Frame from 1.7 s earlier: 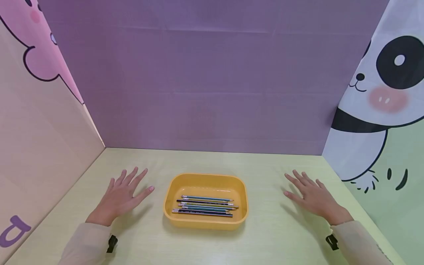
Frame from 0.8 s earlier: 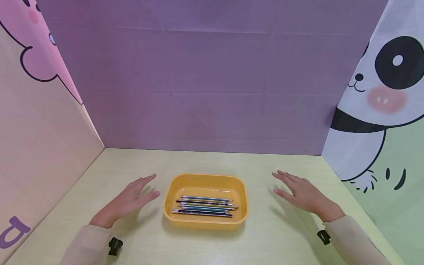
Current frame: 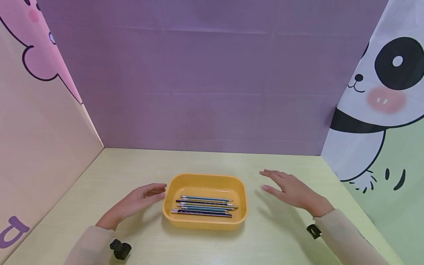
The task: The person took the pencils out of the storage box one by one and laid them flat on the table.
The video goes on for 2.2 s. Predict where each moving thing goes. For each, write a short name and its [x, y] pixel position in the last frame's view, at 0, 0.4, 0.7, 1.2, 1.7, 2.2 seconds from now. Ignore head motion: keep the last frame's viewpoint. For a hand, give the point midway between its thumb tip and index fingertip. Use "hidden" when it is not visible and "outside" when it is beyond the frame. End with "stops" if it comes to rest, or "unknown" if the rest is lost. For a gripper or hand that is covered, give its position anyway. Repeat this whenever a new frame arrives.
right hand: [255, 179] [246, 177] [240, 176] [229, 175] [220, 175] [210, 177]

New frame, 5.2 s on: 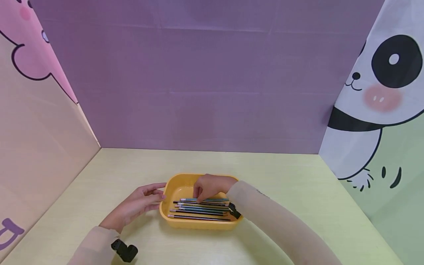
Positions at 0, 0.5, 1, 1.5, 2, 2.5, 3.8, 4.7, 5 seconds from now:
teal striped pencil: [206, 200] [206, 198] [206, 193] [211, 187] [222, 183] [238, 181] [267, 197] [272, 204] [272, 205]
right hand: [191, 200] [191, 198] [189, 192] [193, 185] [204, 181] [220, 178] [250, 188] [258, 193] [259, 192]

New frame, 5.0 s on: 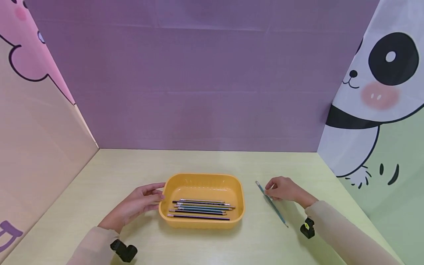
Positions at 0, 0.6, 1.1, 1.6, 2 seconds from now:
right hand: [258, 191] [254, 182] [248, 175] [239, 173] [226, 174]

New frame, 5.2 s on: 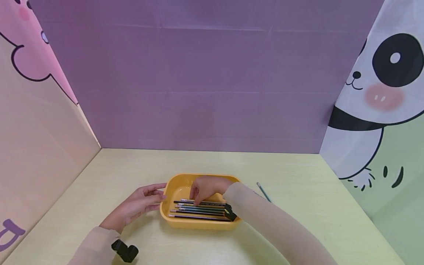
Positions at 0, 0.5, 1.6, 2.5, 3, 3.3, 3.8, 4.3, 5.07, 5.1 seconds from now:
yellow striped pencil: [206, 202] [206, 203] [206, 194] [216, 187] [231, 182] [240, 183] [255, 186] [270, 191] [278, 199] [279, 199]
right hand: [187, 201] [188, 202] [187, 193] [199, 184] [214, 180] [223, 179] [238, 180] [252, 184] [262, 189] [262, 190]

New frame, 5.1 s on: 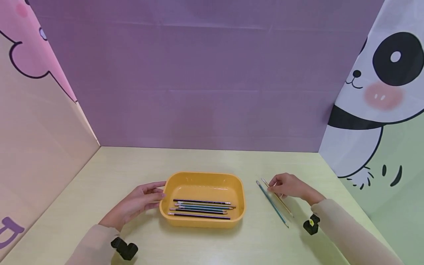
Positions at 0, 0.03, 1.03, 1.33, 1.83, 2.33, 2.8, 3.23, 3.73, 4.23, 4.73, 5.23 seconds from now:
right hand: [261, 188] [261, 188] [262, 186] [258, 182] [251, 177] [238, 175] [221, 174] [208, 174] [196, 176] [187, 184] [183, 192] [184, 199]

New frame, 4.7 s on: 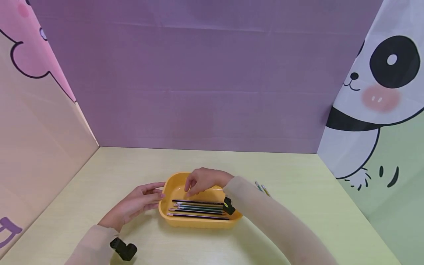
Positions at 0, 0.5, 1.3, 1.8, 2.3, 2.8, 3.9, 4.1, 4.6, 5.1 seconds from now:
black pencil: [201, 202] [201, 202] [201, 203] [202, 202] [201, 200] [201, 195] [215, 184] [222, 183] [239, 182] [257, 186]
right hand: [182, 192] [183, 199] [185, 202] [184, 202] [184, 198] [184, 192] [198, 180] [205, 178] [222, 175] [239, 178]

